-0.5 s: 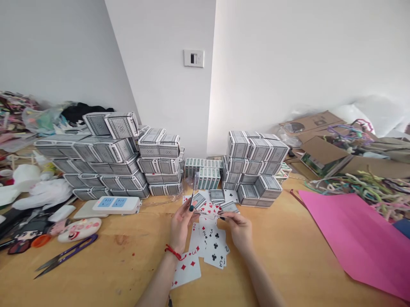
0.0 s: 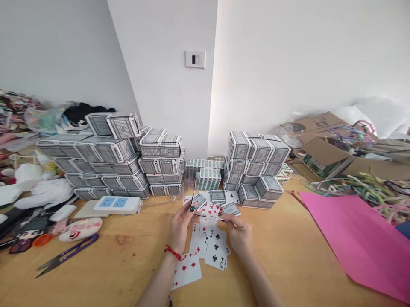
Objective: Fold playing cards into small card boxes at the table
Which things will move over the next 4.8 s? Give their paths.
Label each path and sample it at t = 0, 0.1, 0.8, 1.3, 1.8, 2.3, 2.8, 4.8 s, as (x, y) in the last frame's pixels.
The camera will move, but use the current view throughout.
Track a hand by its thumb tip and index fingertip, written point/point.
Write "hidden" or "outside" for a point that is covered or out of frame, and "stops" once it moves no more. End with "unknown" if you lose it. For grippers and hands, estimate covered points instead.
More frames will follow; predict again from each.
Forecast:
right hand: (227, 220)/(220, 218) (227, 220)/(220, 219) (226, 221)/(219, 220) (224, 222)/(214, 223) (227, 220)/(219, 223) (223, 221)/(215, 221) (224, 213)/(219, 209) (215, 219)/(219, 223)

